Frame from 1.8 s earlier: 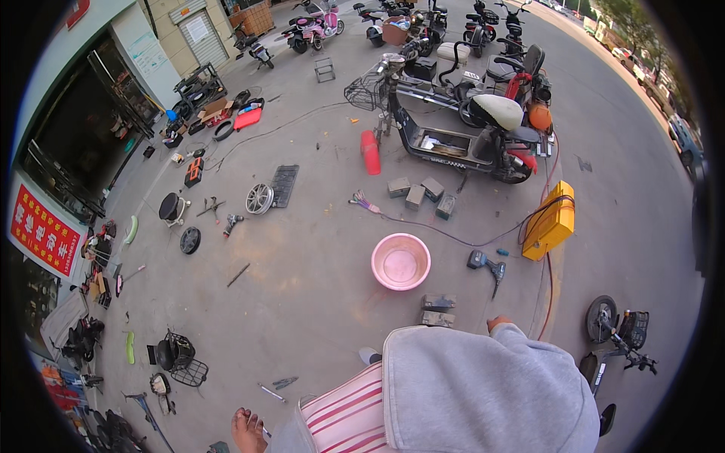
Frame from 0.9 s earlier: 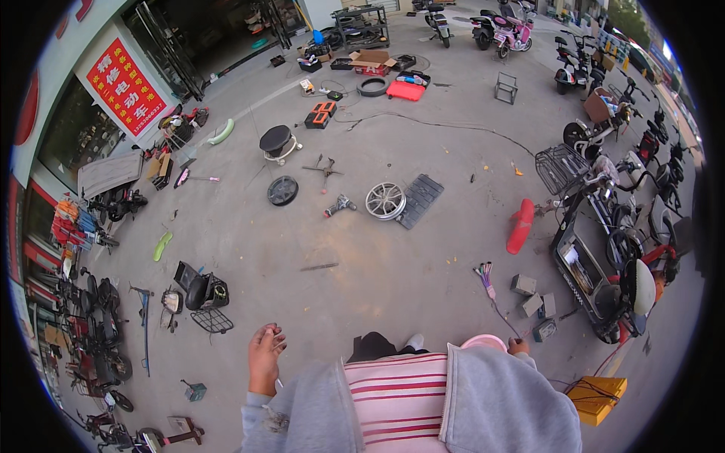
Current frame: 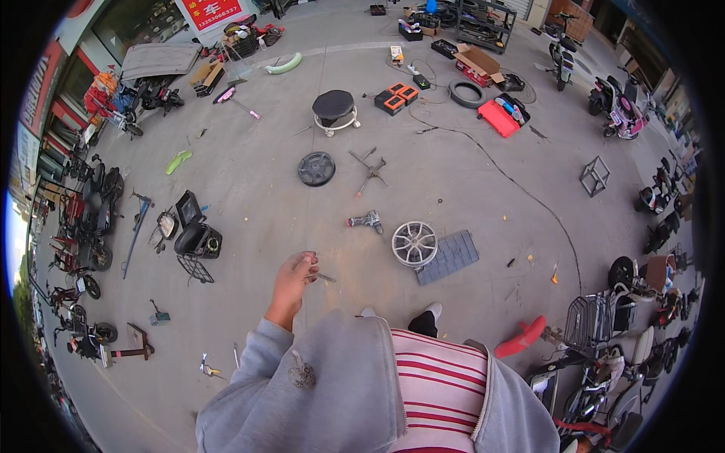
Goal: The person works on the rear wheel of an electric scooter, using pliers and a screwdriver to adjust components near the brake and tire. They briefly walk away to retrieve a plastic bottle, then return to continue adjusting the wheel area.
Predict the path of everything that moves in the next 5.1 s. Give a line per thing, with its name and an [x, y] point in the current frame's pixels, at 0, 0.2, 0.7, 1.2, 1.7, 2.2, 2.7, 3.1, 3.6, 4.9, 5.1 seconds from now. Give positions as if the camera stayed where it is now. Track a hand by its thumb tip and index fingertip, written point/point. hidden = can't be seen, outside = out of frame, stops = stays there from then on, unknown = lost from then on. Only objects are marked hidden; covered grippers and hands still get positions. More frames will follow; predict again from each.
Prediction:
left hand: [308, 258]/[313, 256] [311, 271]/[316, 269] [285, 323]/[290, 318] [253, 310]/[259, 307] [332, 235]/[337, 236] [460, 216]/[459, 219] [497, 182]/[495, 186] [541, 117]/[537, 122] [513, 73]/[509, 78] [411, 20]/[410, 24] [410, 6]/[408, 10]
right hand: [487, 327]/[488, 331] [486, 287]/[487, 290] [474, 255]/[477, 258] [485, 306]/[487, 311] [473, 378]/[472, 384] [502, 353]/[496, 358] [547, 292]/[542, 298] [579, 230]/[575, 237] [582, 185]/[581, 191] [495, 60]/[498, 64] [466, 28]/[468, 31]

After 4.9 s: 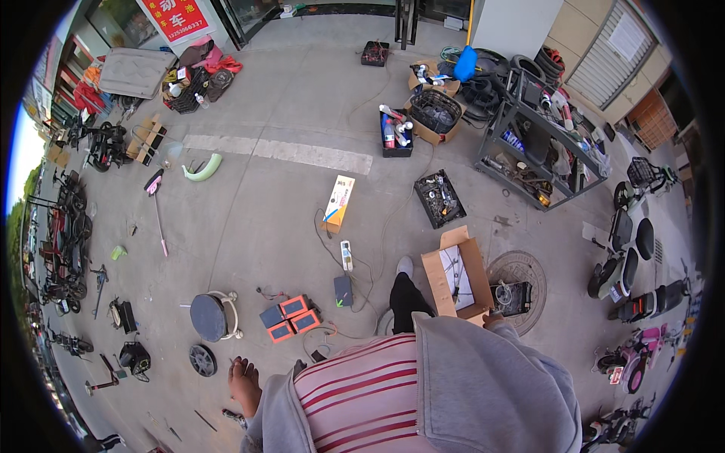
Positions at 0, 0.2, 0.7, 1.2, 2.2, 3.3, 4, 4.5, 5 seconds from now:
clear plastic bottle with red cap and label: [389, 134] [389, 134] [389, 134] [389, 134] hidden [122, 258] [115, 339] [120, 448] hidden
left hand: [236, 357]/[241, 354] [249, 305]/[253, 301] [270, 218]/[274, 223] [294, 229]/[292, 237] [227, 220]/[235, 228] [136, 363]/[141, 365] [141, 442]/[145, 445] outside unknown
right hand: [483, 315]/[485, 319] [474, 225]/[475, 228] [423, 152]/[426, 151] [398, 130]/[399, 126] [262, 121]/[258, 117] [121, 250]/[119, 249] [121, 343]/[120, 342] [118, 443]/[117, 444] unknown

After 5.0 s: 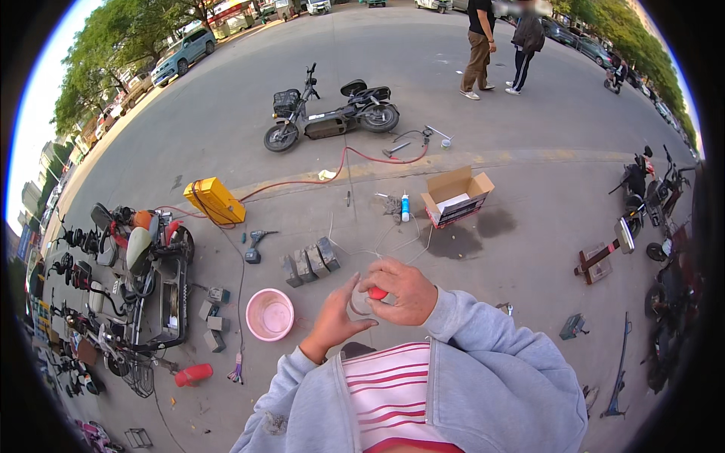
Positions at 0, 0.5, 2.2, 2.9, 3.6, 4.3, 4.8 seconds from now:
clear plastic bottle with red cap and label: [368, 298] [356, 143] [370, 134] [370, 135] [369, 135] [368, 139] [391, 146]
left hand: [375, 323]/[359, 276] [354, 153]/[348, 138] [355, 115]/[353, 117] [361, 111]/[358, 112] [358, 112]/[356, 112] [358, 120]/[355, 123] [365, 127]/[366, 134]
right hand: [374, 301]/[367, 288] [344, 148]/[353, 139] [374, 128]/[368, 132] [375, 129]/[368, 132] [374, 129]/[368, 132] [366, 135]/[366, 139] [384, 142]/[388, 143]

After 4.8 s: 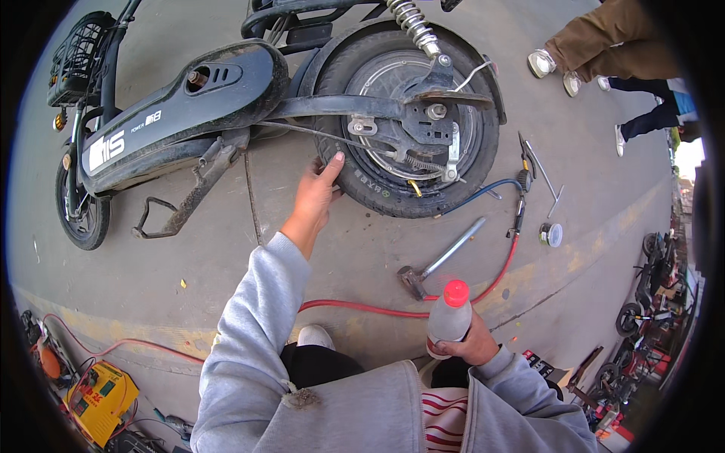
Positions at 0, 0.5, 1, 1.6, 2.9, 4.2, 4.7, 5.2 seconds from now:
clear plastic bottle with red cap and label: [449, 320] [448, 327] [447, 333] [448, 333] [470, 213] [475, 246] [489, 322] [484, 331]
left hand: [339, 153]/[334, 157] [351, 175]/[345, 173] [352, 178]/[350, 178] [326, 148]/[329, 151] [345, 151]/[342, 155] [348, 154]/[343, 157] [343, 152]/[340, 156] [340, 150]/[339, 157]
right hand: [435, 346]/[440, 308] [429, 346]/[440, 321] [427, 352]/[440, 329] [427, 353]/[442, 322] [485, 243]/[501, 216] [476, 281]/[502, 255] [466, 342]/[486, 309] [462, 357]/[484, 317]

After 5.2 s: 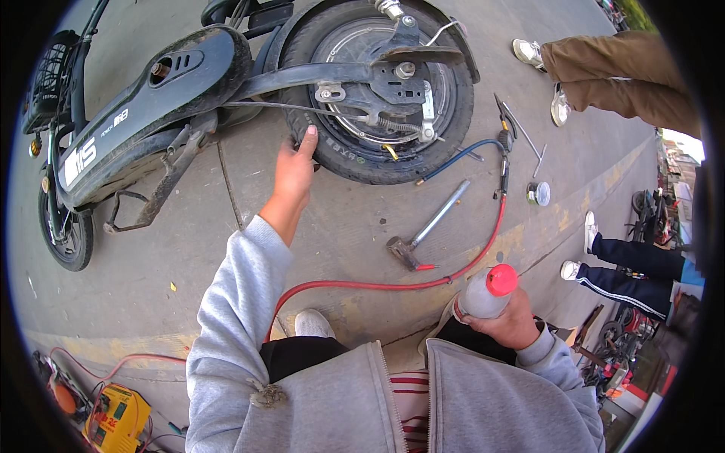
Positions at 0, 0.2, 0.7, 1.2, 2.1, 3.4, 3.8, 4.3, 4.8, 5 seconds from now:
clear plastic bottle with red cap and label: [484, 294] [483, 295] [478, 297] [473, 296] [404, 259] [362, 252] [365, 259] stops
right hand: [464, 324]/[481, 279] [463, 325]/[479, 279] [459, 325]/[476, 277] [456, 324]/[474, 273] [402, 244]/[393, 254] [357, 271]/[362, 237] [375, 273]/[365, 241] [400, 157]/[404, 148] [403, 152]/[407, 149] [399, 153]/[408, 153]

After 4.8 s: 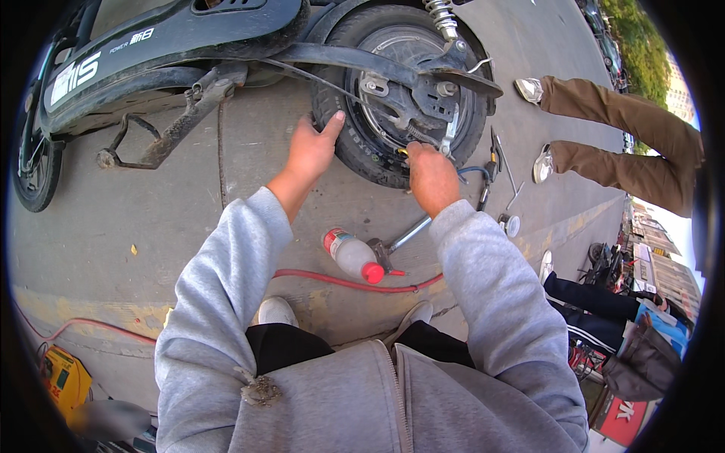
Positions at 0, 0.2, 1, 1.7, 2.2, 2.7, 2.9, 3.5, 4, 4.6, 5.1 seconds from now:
left hand: [341, 113]/[328, 118] [341, 114]/[328, 118] [343, 113]/[330, 118] [344, 114]/[330, 118] [342, 114]/[326, 119] [342, 114]/[328, 121] [343, 115]/[327, 124] [342, 116]/[325, 119] [342, 115]/[324, 120] [344, 118]/[327, 118] [330, 81]/[310, 75]
right hand: [410, 160]/[414, 158] [407, 160]/[413, 162] [399, 154]/[408, 161] [413, 175]/[412, 151] [415, 168]/[406, 149] [414, 165]/[404, 149] [412, 166]/[404, 149] [412, 173]/[421, 149] [411, 176]/[418, 151] [386, 160]/[389, 135] [397, 177]/[405, 154]

